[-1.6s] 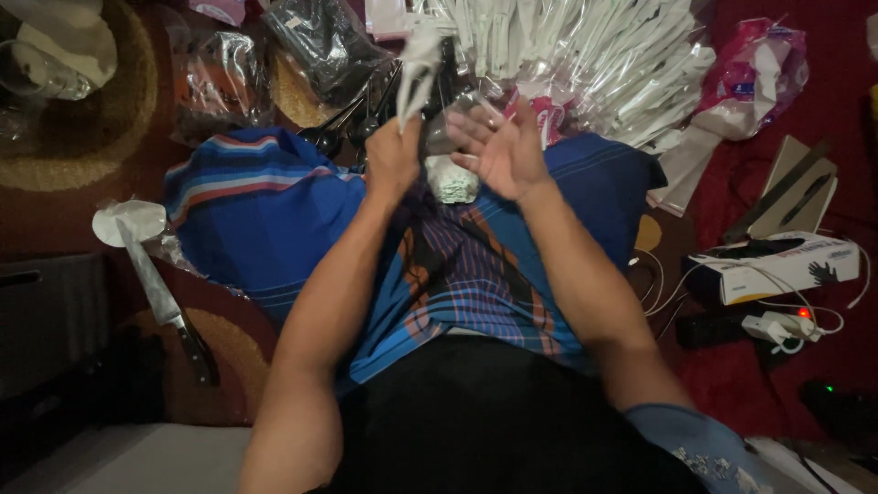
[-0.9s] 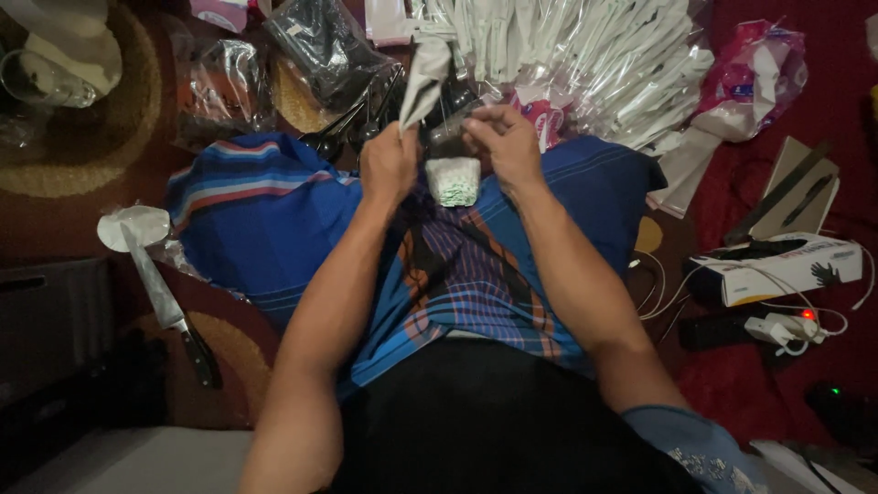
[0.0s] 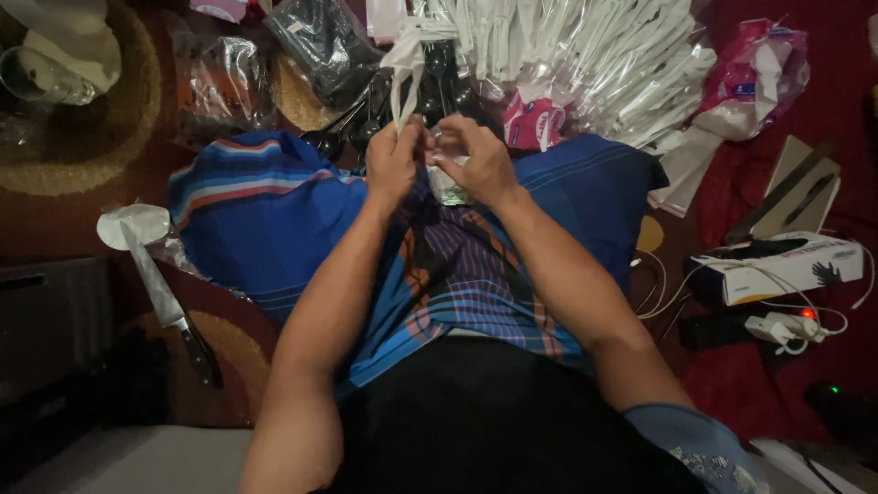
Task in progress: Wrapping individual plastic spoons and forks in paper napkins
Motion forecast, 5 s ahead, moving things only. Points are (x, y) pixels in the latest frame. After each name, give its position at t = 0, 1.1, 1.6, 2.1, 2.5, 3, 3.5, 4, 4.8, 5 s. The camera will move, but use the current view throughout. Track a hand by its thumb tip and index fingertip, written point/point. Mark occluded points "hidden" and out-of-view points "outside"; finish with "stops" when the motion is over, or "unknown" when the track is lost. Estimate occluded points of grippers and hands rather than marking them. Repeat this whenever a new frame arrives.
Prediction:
napkin-wrapped plastic spoon: (405, 80) (377, 75) (381, 76) (439, 111) (454, 126) (460, 132) (461, 132) (455, 128) (466, 133) (465, 133)
clear plastic sleeve: (450, 129) (467, 114) (471, 115) (529, 88) (541, 85) (538, 86) (540, 85) (544, 83) (536, 83) (535, 84)
left hand: (420, 121)/(431, 140) (405, 114)/(417, 128) (412, 119)/(426, 131) (420, 143)/(409, 165) (431, 155)/(418, 173) (432, 159)/(420, 172) (432, 159)/(418, 166) (426, 156)/(414, 163) (437, 158)/(423, 168) (436, 160)/(423, 169)
right hand: (429, 159)/(441, 120) (457, 157)/(456, 92) (462, 122)/(466, 89) (518, 94)/(535, 76) (525, 89)/(549, 76) (519, 90)/(541, 77) (516, 90)/(530, 79) (520, 89)/(529, 86) (505, 96)/(522, 80) (507, 97)/(527, 86)

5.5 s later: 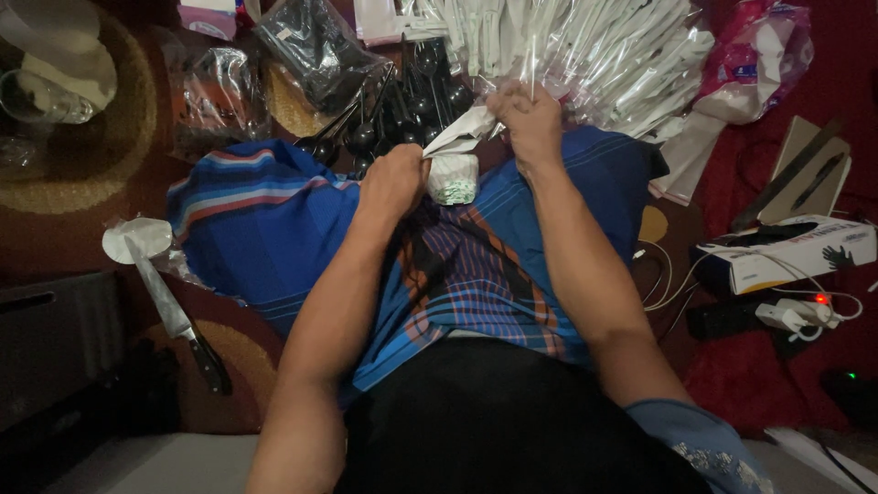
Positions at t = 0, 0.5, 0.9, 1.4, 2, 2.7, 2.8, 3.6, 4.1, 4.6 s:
napkin-wrapped plastic spoon: (458, 132) (453, 129) (435, 113) (458, 132) (459, 131) (459, 117) (457, 115) (475, 106) (482, 102) (472, 95)
clear plastic sleeve: (521, 77) (520, 75) (527, 79) (532, 80) (515, 81) (486, 87) (482, 88) (487, 95) (486, 97) (473, 92)
left hand: (428, 159)/(415, 170) (425, 160)/(413, 166) (410, 148)/(400, 159) (427, 164)/(417, 171) (428, 161)/(418, 170) (435, 154)/(428, 168) (432, 154)/(428, 167) (443, 159)/(434, 126) (453, 156)/(448, 144) (458, 155)/(444, 128)
right hand: (485, 96)/(502, 89) (504, 91)/(503, 85) (512, 90)/(522, 72) (510, 87)/(518, 81) (491, 96)/(504, 89) (447, 126)/(456, 115) (441, 130)/(449, 124) (470, 106)/(474, 102) (471, 116)/(474, 105) (444, 140)/(452, 132)

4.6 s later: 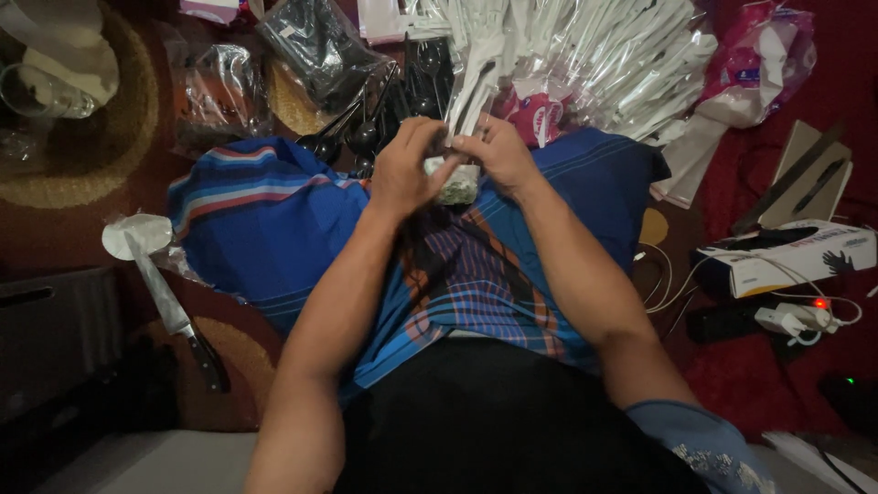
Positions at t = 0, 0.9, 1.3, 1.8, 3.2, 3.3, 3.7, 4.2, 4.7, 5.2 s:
napkin-wrapped plastic spoon: (473, 93) (442, 134) (444, 137) (436, 137) (475, 130) (476, 129) (475, 127) (478, 130) (475, 150) (459, 126)
clear plastic sleeve: (475, 91) (444, 140) (447, 145) (437, 140) (480, 127) (480, 128) (478, 127) (477, 134) (475, 151) (459, 131)
left hand: (459, 154)/(446, 127) (440, 140)/(440, 131) (447, 144)/(442, 139) (444, 147)/(433, 141) (459, 160)/(456, 147) (458, 159)/(455, 147) (455, 156)/(452, 142) (451, 143)/(448, 137) (451, 157)/(452, 153) (448, 153)/(447, 141)
right hand: (445, 138)/(453, 130) (453, 130)/(454, 119) (454, 134)/(455, 123) (462, 127)/(463, 112) (498, 90)/(501, 82) (506, 88)/(505, 81) (490, 101)/(496, 80) (505, 91)/(501, 82) (500, 93)/(493, 94) (500, 88)/(487, 85)

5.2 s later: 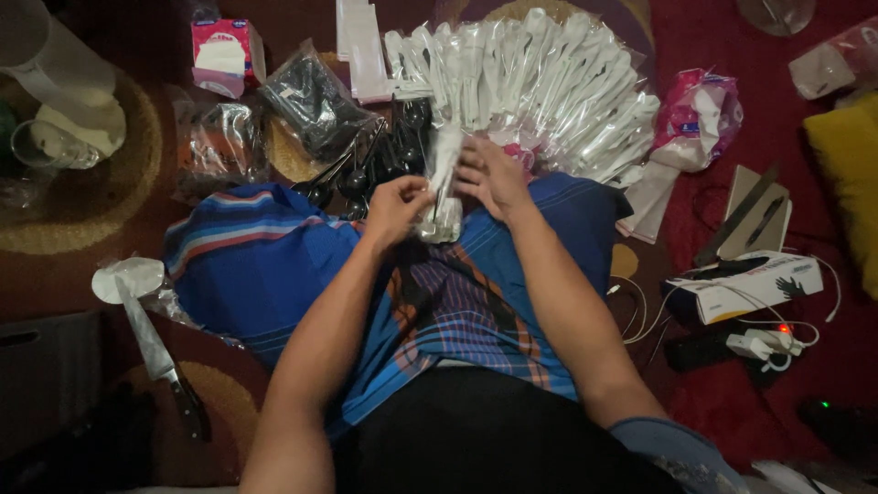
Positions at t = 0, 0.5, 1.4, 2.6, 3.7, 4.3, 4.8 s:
napkin-wrapped plastic spoon: (443, 172) (443, 173) (429, 172) (460, 161) (582, 124) (552, 98) (553, 32)
clear plastic sleeve: (443, 176) (443, 176) (430, 177) (459, 163) (582, 124) (552, 98) (553, 32)
left hand: (434, 196)/(432, 185) (434, 185)/(433, 179) (430, 193)/(424, 182) (439, 208)/(432, 197) (539, 231)/(525, 238) (497, 245)/(491, 232) (470, 217)/(462, 202)
right hand: (478, 139)/(467, 137) (449, 167)/(453, 149) (439, 176)/(446, 158) (454, 159)/(466, 139) (581, 159)/(593, 138) (547, 143)/(558, 120) (553, 74)/(556, 49)

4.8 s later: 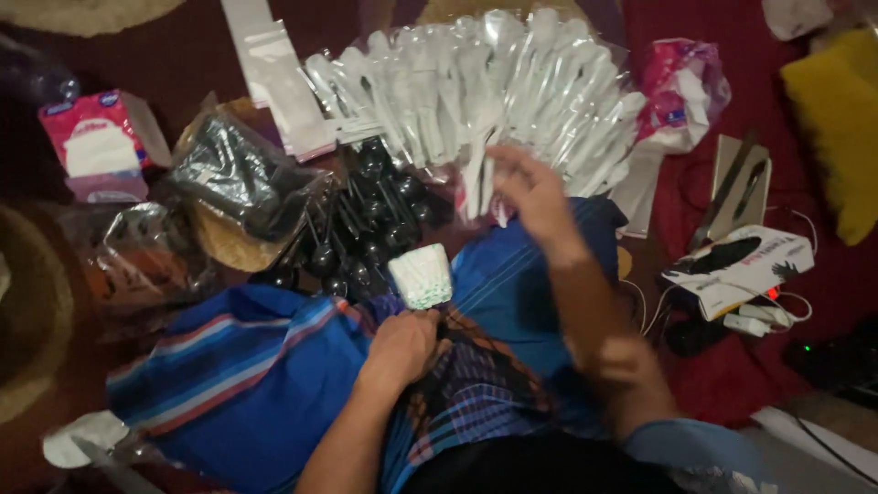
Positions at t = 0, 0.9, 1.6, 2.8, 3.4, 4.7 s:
napkin-wrapped plastic spoon: (479, 165) (543, 90) (558, 239) (558, 239) (558, 239) hidden
clear plastic sleeve: (479, 165) (543, 90) (558, 239) (558, 239) (558, 239) hidden
left hand: (446, 345)/(432, 324) (429, 357)/(410, 342) (386, 315)/(378, 306) (294, 315)/(293, 313) (283, 309)/(292, 303) (285, 309)/(288, 300)
right hand: (489, 180)/(484, 149) (532, 127)/(540, 95) (515, 211)/(502, 204) (390, 353)/(383, 345) (403, 297)/(397, 289) (409, 345)/(403, 319)

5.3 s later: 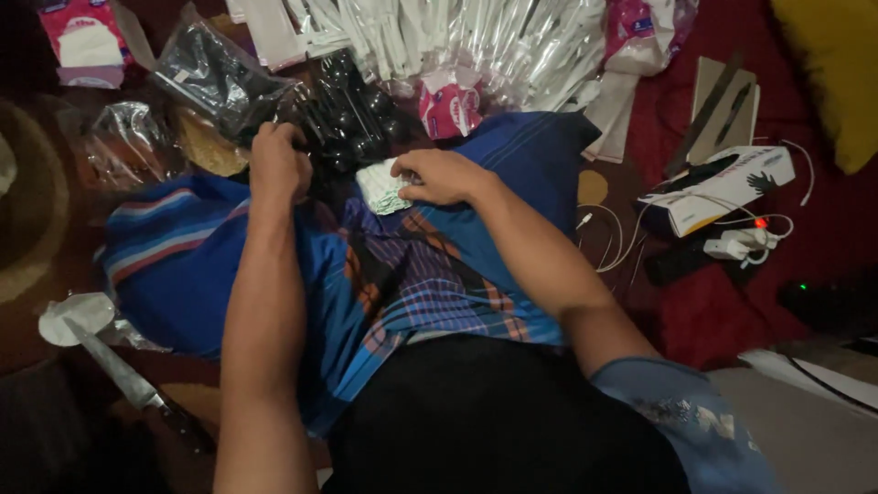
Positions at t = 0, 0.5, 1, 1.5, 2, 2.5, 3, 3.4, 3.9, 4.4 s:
small pink tissue pack: (449, 107) (449, 107) (449, 107) (419, 118) (420, 104) (428, 101) (423, 98) (425, 99) (449, 101) (422, 112)
white paper napkin: hidden hidden (454, 104) (436, 117) (440, 88) (454, 78) (462, 70) (475, 68) (489, 64) (522, 65)
left hand: (297, 154)/(300, 143) (304, 153)/(301, 146) (310, 149)/(302, 145) (311, 148)/(303, 145) (314, 150)/(304, 146) stops
right hand: (399, 195)/(395, 177) (474, 92)/(471, 83) (453, 125)/(465, 113) (450, 112)/(450, 104) (457, 95)/(455, 91) (468, 84)/(466, 79) (485, 73)/(485, 74) (505, 61)/(513, 61) (517, 57)/(522, 55) (552, 61)/(554, 53)

